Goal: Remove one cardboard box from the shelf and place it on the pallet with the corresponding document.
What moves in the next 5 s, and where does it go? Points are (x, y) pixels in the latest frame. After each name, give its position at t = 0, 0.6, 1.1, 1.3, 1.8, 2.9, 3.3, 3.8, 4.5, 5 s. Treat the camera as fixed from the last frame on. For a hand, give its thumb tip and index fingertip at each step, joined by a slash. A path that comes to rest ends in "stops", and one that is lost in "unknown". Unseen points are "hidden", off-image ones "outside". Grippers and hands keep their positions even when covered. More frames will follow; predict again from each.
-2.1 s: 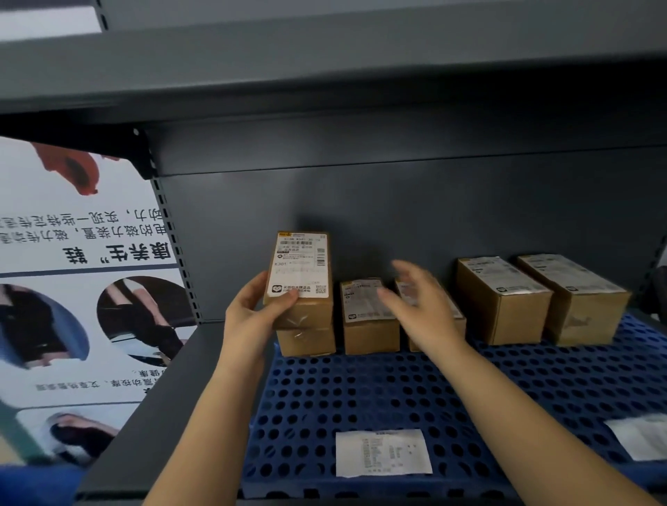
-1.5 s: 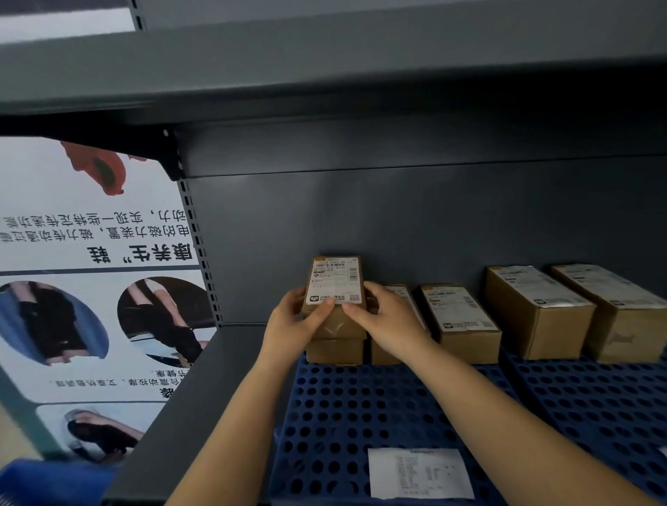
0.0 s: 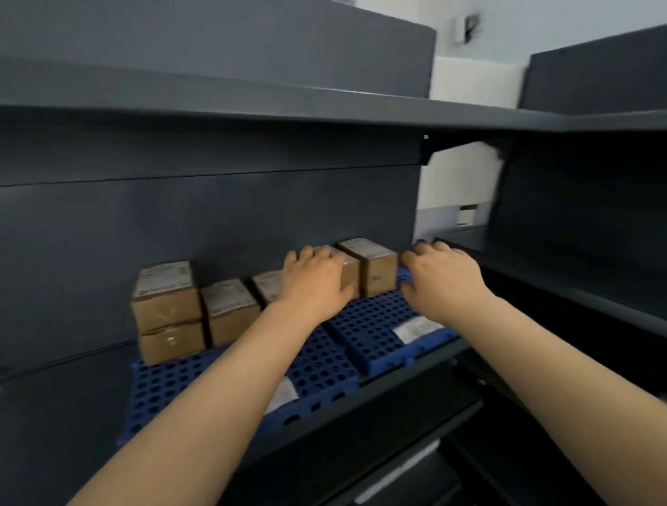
left hand: (355, 277)/(342, 251) outside/(652, 296) outside outside unknown
right hand: (397, 272)/(401, 255) outside outside outside unknown

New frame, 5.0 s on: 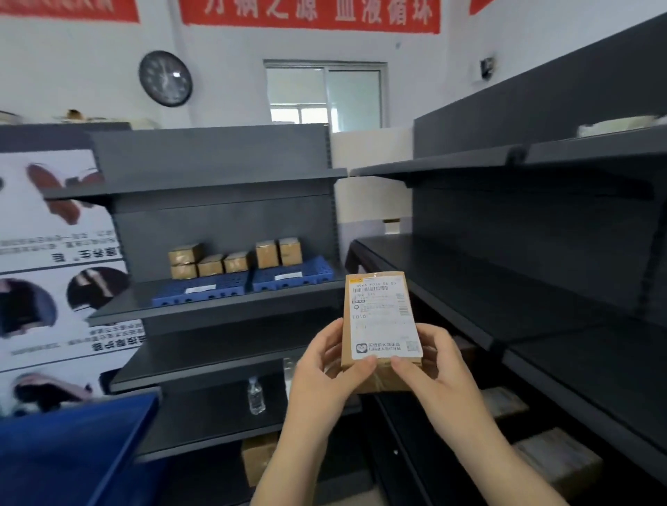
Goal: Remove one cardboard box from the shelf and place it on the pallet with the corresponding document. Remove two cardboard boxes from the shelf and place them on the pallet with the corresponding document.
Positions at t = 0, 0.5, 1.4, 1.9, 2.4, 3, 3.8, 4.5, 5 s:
flat labeled cardboard box: (380, 329) (247, 302) (199, 263) (195, 246) (203, 242) (206, 249) (197, 247) stops
left hand: (377, 357)/(354, 315) (241, 319)/(225, 294) (195, 270)/(185, 259) (189, 252)/(185, 244) (197, 246)/(195, 239) (193, 255)/(193, 251) (199, 255)/(202, 244) (270, 274)/(280, 259) (343, 319)/(356, 305)
right hand: (388, 356)/(402, 327) (253, 313)/(262, 294) (203, 267)/(208, 257) (195, 251)/(202, 242) (205, 240)/(210, 238) (205, 250)/(217, 243) (208, 248)/(211, 241) (274, 274)/(286, 262) (351, 323)/(367, 311)

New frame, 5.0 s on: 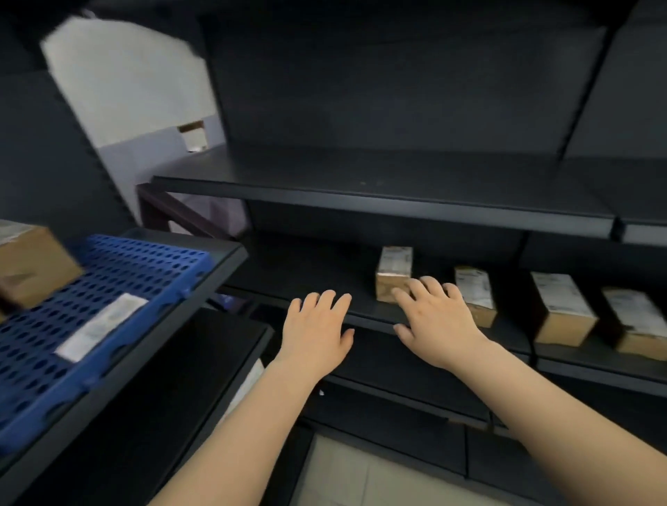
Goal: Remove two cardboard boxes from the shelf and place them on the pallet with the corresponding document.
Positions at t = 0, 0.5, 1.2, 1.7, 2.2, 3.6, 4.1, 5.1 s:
tall labeled cardboard box: (394, 273) (394, 273) (412, 275) (428, 280) (377, 284) hidden hidden hidden
flat labeled cardboard box: (475, 295) (475, 295) (467, 294) (462, 294) (418, 285) outside outside outside
left hand: (355, 321)/(350, 284) (394, 287)/(383, 269) (414, 278)/(398, 269) (429, 290)/(413, 275) (383, 300)/(359, 286) unknown
right hand: (389, 318)/(389, 282) (460, 298)/(463, 283) (462, 301)/(486, 301) (464, 301)/(471, 298) (427, 299)/(432, 285) outside outside outside

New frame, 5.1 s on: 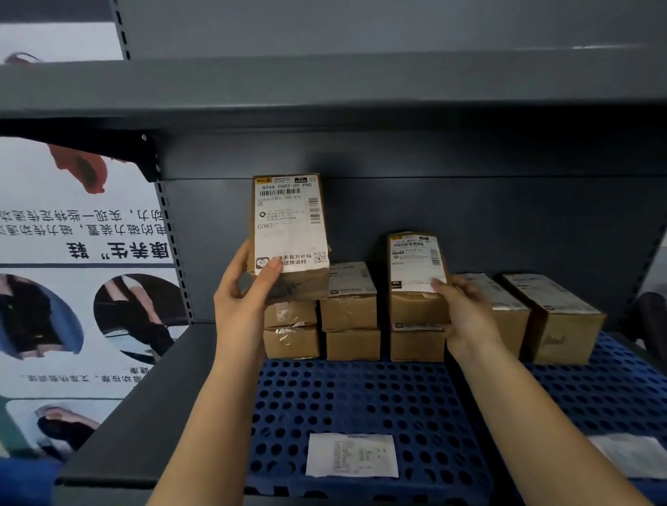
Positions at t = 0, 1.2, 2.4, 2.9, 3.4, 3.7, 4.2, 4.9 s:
tall labeled cardboard box: (289, 236) (462, 283) (655, 349) (613, 324) stops
flat labeled cardboard box: (418, 278) (390, 293) stops
left hand: (282, 263)/(263, 236) (468, 326)/(440, 276) outside/(649, 331) (639, 337)/(612, 310) (666, 359)/(639, 318) outside outside unknown
right hand: (426, 277)/(438, 273) (494, 319)/(511, 279) outside (659, 312)/(647, 301) (661, 312)/(664, 299) outside outside unknown

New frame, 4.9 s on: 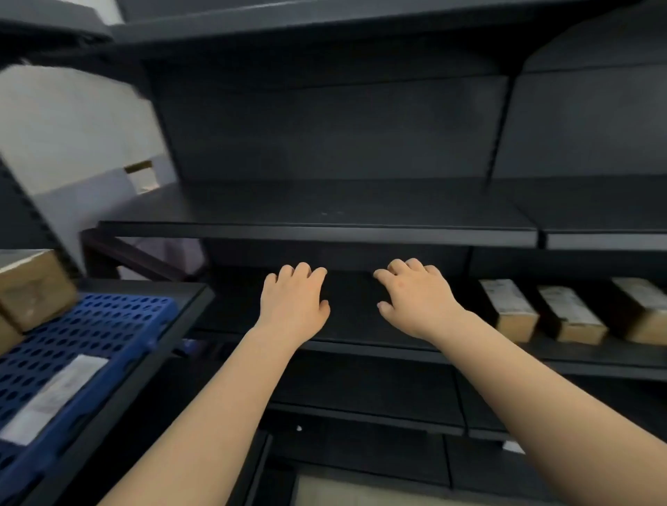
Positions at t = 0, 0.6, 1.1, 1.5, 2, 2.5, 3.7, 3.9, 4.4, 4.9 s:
tall labeled cardboard box: (508, 309) (508, 309) (508, 309) (508, 306) (503, 313) (520, 314) (461, 333) (420, 341) outside hidden
flat labeled cardboard box: (571, 314) (571, 314) (571, 314) (571, 314) (567, 311) (558, 317) (479, 305) (436, 301) (226, 389) outside
left hand: (330, 292)/(325, 258) (517, 321)/(507, 288) (531, 316)/(512, 292) (519, 312)/(494, 294) (518, 307)/(491, 296) (535, 307)/(515, 301) (520, 361)/(461, 346) (485, 379)/(416, 361) outside unknown
right hand: (373, 295)/(371, 267) (600, 326)/(588, 292) (624, 326)/(616, 304) (591, 322)/(591, 305) (570, 311)/(590, 307) (563, 321)/(571, 317) (514, 321)/(500, 299) (477, 318)/(456, 291) (308, 412)/(269, 356) outside

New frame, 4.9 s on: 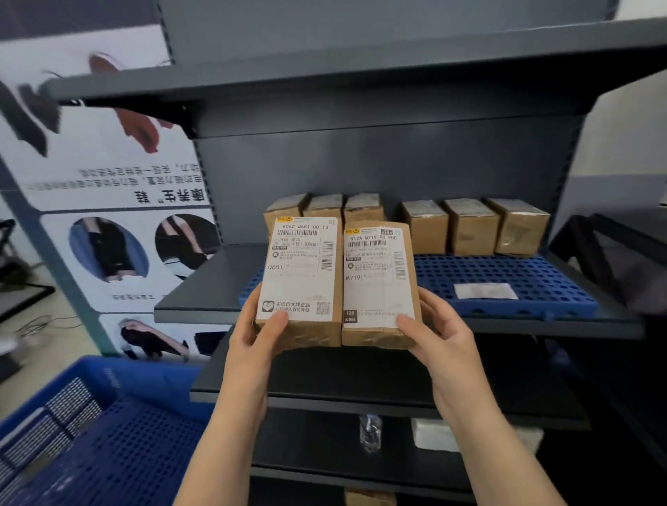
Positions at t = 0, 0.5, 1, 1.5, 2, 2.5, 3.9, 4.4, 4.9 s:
tall labeled cardboard box: (301, 281) (248, 208) (217, 175) (231, 183) (239, 185) (224, 165) (432, 177) (430, 183) (418, 178)
flat labeled cardboard box: (379, 283) (307, 211) (287, 173) (283, 178) (287, 190) stops
left hand: (288, 316)/(277, 280) (247, 229)/(227, 213) (205, 189)/(206, 186) (221, 185)/(226, 186) (228, 184)/(234, 187) (212, 167)/(217, 171) (427, 165)/(418, 170) (423, 173)/(412, 165) (412, 185)/(405, 162)
right hand: (394, 316)/(408, 283) (319, 228)/(326, 206) (294, 181)/(301, 171) (284, 174)/(302, 171) (287, 175)/(305, 178) (265, 156)/(280, 142) (446, 165)/(445, 164) (443, 166)/(448, 161) (431, 176)/(442, 152)

